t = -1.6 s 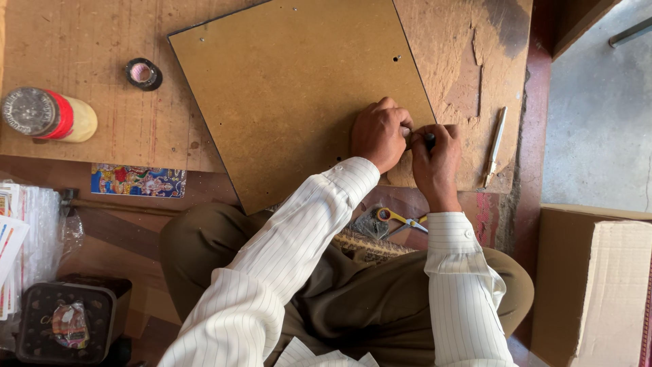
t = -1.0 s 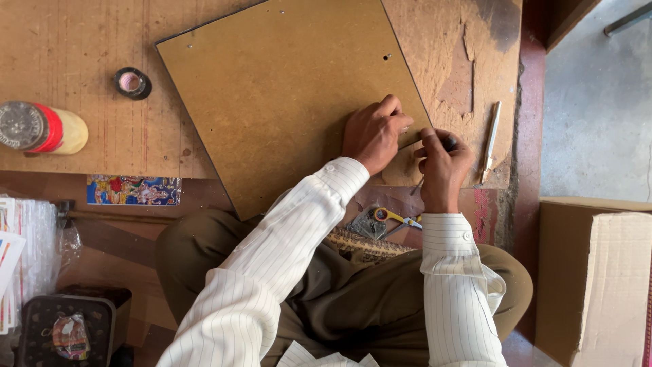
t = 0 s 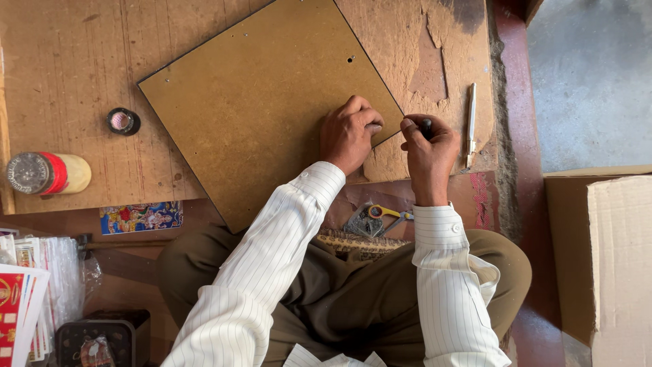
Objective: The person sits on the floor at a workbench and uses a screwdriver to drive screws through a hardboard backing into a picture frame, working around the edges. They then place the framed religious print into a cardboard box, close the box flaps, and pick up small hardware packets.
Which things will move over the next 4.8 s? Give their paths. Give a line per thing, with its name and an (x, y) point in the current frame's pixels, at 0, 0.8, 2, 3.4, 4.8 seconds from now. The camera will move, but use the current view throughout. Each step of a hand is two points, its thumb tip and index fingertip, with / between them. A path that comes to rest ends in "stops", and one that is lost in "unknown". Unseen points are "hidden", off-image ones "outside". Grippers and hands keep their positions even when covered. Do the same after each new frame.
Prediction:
picture frame with brown hardboard backing: (272, 101) (263, 99) (262, 105) (260, 99) (252, 102)
black-handled screwdriver: (426, 127) (441, 132) (399, 147) (388, 146) (385, 128)
left hand: (378, 127)/(378, 127) (366, 122)/(367, 121) (371, 126)/(372, 130) (368, 123)/(369, 126) (353, 126)/(368, 126)
right hand: (407, 120)/(406, 119) (443, 124)/(464, 103) (400, 147)/(408, 143) (382, 148)/(399, 154) (386, 126)/(390, 129)

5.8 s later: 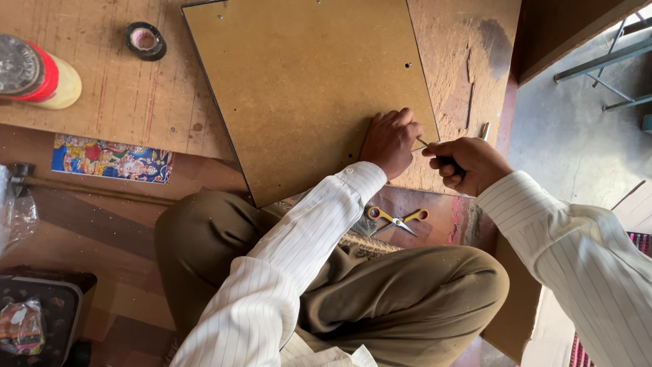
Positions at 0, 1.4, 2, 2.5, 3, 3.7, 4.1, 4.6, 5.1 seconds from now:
right hand: (431, 145)/(425, 153) (438, 149)/(435, 149) (438, 149)/(437, 143) (436, 149)/(437, 146) (438, 149)/(437, 148) (438, 152)/(437, 149) (442, 144)/(438, 151) (442, 152)/(444, 150) (441, 154)/(440, 151)

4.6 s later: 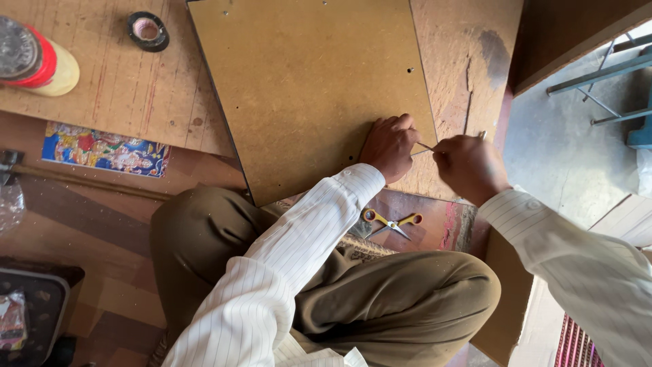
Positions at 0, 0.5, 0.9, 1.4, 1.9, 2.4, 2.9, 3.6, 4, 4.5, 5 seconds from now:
picture frame with brown hardboard backing: (311, 80) (312, 78) (313, 78) (316, 80) (316, 77) (317, 79) (319, 77) (321, 78) (322, 80) (325, 81) (333, 82)
black-handled screwdriver: (435, 151) (435, 150) (435, 148) (435, 146) (440, 146) (439, 146) (438, 147) (439, 143) (441, 145) (442, 145) (446, 218)
left hand: (403, 150)/(414, 145) (404, 151)/(415, 144) (406, 152)/(414, 147) (406, 151)/(414, 148) (420, 142)/(418, 147) (407, 152)/(414, 148) (408, 152)/(417, 147) (408, 151)/(416, 147) (409, 150)/(418, 145) (407, 151)/(418, 142) (423, 141)/(433, 130)
right hand: (441, 157)/(442, 155) (439, 159)/(439, 156) (436, 149)/(437, 153) (438, 147)/(438, 149) (440, 154)/(440, 145) (449, 153)/(442, 146) (451, 162)/(445, 147) (446, 153)/(444, 145) (441, 145)/(445, 148) (438, 141)/(442, 150) (448, 210)/(447, 204)

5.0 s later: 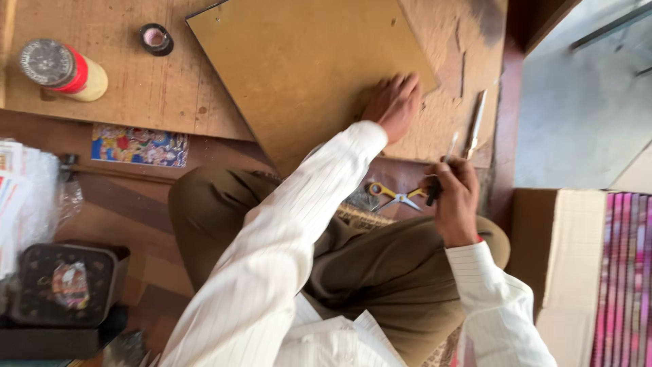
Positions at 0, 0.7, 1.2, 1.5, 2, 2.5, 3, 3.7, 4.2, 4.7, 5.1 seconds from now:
picture frame with brown hardboard backing: (311, 56) (323, 50) (328, 45) stops
black-handled screwdriver: (440, 175) (359, 185) (354, 187) (360, 184) (368, 172) (378, 160) (371, 189) (427, 185) (424, 181) (362, 151) (346, 151)
left hand: (409, 102)/(418, 90) (322, 134)/(319, 123) (313, 117)/(311, 114) (297, 107)/(294, 103) (292, 104)/(288, 104) (317, 121)/(317, 115) (354, 186)/(355, 184) (331, 169)/(334, 165) (341, 167)/(343, 168) (332, 109)/(336, 109) (350, 108)/(353, 104)
right hand: (441, 166)/(440, 161) (361, 195)/(365, 192) (360, 194)/(363, 190) (361, 194)/(366, 189) (359, 189)/(361, 184) (370, 171)/(379, 171) (365, 192)/(364, 182) (418, 166)/(415, 165) (413, 167)/(410, 166) (347, 139)/(343, 150) (326, 140)/(323, 147)

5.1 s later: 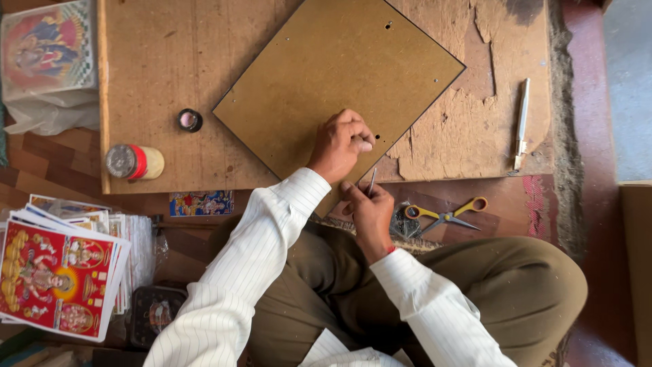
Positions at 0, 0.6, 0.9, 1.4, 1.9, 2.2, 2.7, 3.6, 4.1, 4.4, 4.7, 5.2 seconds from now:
picture frame with brown hardboard backing: (339, 90) (338, 93) (337, 94) (334, 89) (333, 90) (333, 91) (329, 89) stops
black-handled screwdriver: (370, 191) (366, 196) (366, 197) (424, 215) (435, 202) (419, 166) (396, 145) (384, 125) (383, 128) (382, 128) (398, 127) (398, 124)
left hand: (365, 146)/(366, 143) (365, 152)/(364, 150) (367, 150)/(363, 146) (374, 144)/(371, 140) (380, 139)/(379, 135) (376, 136)/(378, 138) (378, 137)/(379, 139) (394, 135)/(393, 124) (392, 135)/(392, 126) (393, 136)/(392, 128) (397, 136)/(397, 131) (399, 133)/(398, 129)
right hand: (346, 184)/(346, 191) (340, 189)/(342, 196) (343, 192)/(341, 197) (420, 216)/(429, 196) (435, 210)/(433, 190) (415, 170)/(431, 137) (402, 142)/(401, 106) (384, 126)/(376, 95) (381, 130)/(375, 103) (382, 133)/(378, 106) (382, 125)/(398, 116) (381, 121)/(402, 122)

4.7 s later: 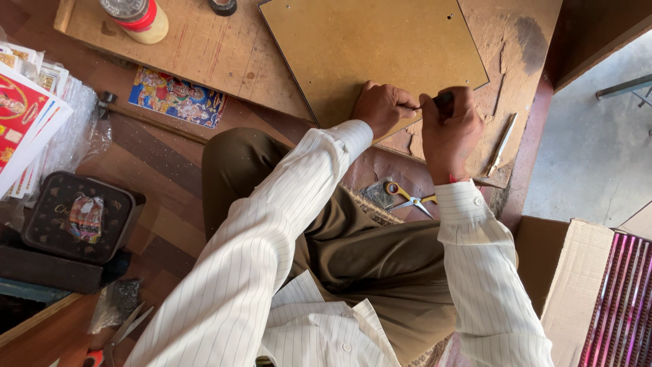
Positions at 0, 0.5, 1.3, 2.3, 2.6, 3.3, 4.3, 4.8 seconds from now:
right hand: (425, 95)/(444, 92) (424, 92)/(442, 99) (435, 96)/(442, 92) stops

